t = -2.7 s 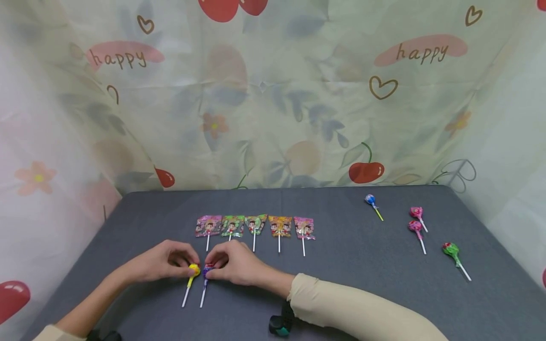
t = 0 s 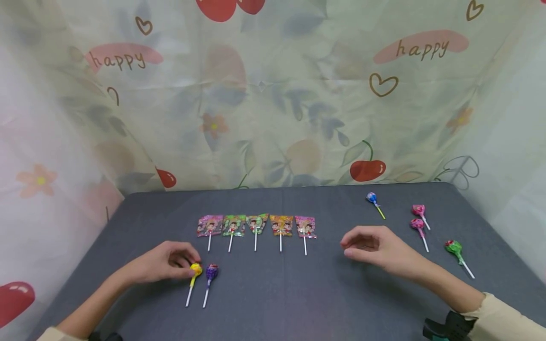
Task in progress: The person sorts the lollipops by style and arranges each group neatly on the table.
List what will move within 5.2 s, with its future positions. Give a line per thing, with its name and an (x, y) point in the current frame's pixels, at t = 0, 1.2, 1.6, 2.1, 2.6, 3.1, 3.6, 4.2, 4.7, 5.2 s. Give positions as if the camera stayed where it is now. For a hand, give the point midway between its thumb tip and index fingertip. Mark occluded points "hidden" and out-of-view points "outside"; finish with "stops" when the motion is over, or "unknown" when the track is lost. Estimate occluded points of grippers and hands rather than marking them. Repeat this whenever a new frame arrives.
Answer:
blue round lollipop with yellow-green stick: (375, 203) (375, 203) (375, 203) (375, 203) (374, 201) (373, 202) (373, 204) (351, 231) (313, 254) (271, 272)
right hand: (342, 245) (377, 201) (369, 194) (366, 193) (362, 193) (362, 195) (362, 196) (345, 220) (309, 242) (270, 259)

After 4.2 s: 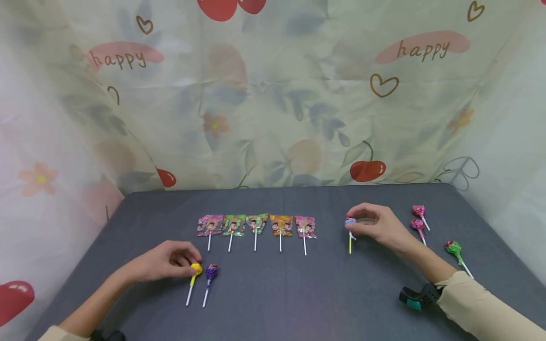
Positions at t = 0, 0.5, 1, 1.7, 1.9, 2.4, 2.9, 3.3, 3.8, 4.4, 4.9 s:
blue round lollipop with yellow-green stick: (351, 231) (313, 255) (271, 272) (229, 281) stops
right hand: (345, 221) (309, 242) (270, 259) (230, 267) (228, 266) (227, 266) (227, 266) (237, 262) (280, 261) (373, 240) (411, 225)

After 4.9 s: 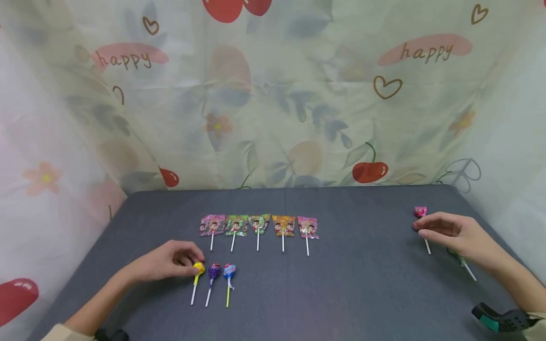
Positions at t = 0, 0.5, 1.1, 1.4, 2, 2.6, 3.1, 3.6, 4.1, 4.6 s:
pink round lollipop with long wrapper twist: (421, 234) (421, 234) (421, 234) (423, 234) (428, 235) (422, 235) (392, 235) (358, 243) (326, 259) (294, 272)
right hand: (414, 226) (424, 223) (414, 223) (412, 225) (414, 225) (409, 225) (381, 223) (349, 231) (319, 247) (289, 260)

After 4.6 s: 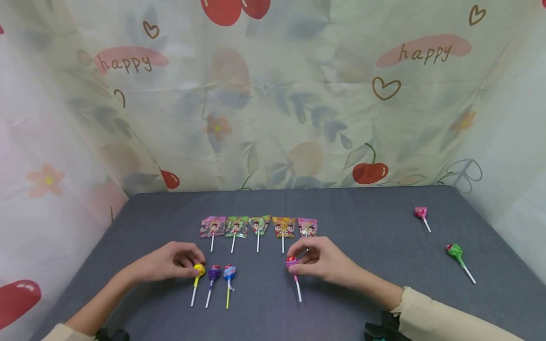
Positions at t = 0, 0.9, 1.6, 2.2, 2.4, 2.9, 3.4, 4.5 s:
pink round lollipop with long wrapper twist: (293, 273) (253, 281) (245, 279) stops
right hand: (289, 261) (252, 268) (245, 267) (245, 268) (245, 267) (246, 266) (261, 259) (358, 259)

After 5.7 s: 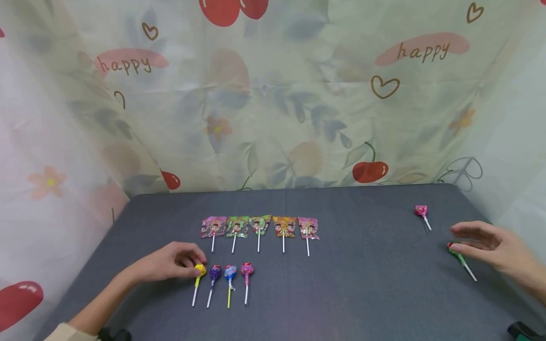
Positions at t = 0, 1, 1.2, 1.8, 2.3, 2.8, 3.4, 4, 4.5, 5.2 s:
green round lollipop: (461, 258) (461, 256) (462, 259) (441, 250) (404, 251) (370, 257) (332, 271) (311, 279) (293, 280) (268, 281)
right hand: (446, 235) (444, 243) (443, 245) (428, 236) (396, 239) (364, 244) (328, 256) (309, 266) (290, 268) (268, 269)

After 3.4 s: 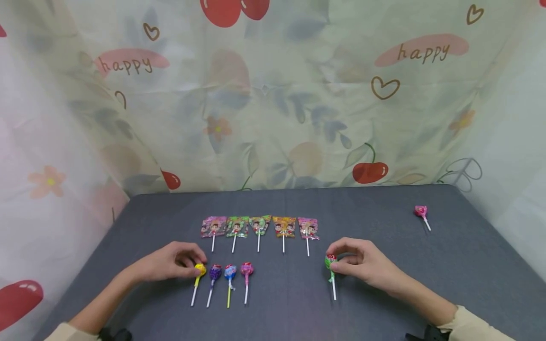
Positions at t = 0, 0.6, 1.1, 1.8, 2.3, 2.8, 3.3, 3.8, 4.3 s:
green round lollipop: (332, 271) (310, 279) (293, 280) (268, 281) (262, 280) (262, 279) (263, 279) stops
right hand: (328, 256) (309, 266) (290, 268) (268, 269) (262, 268) (261, 268) (262, 268) (275, 266) (322, 266)

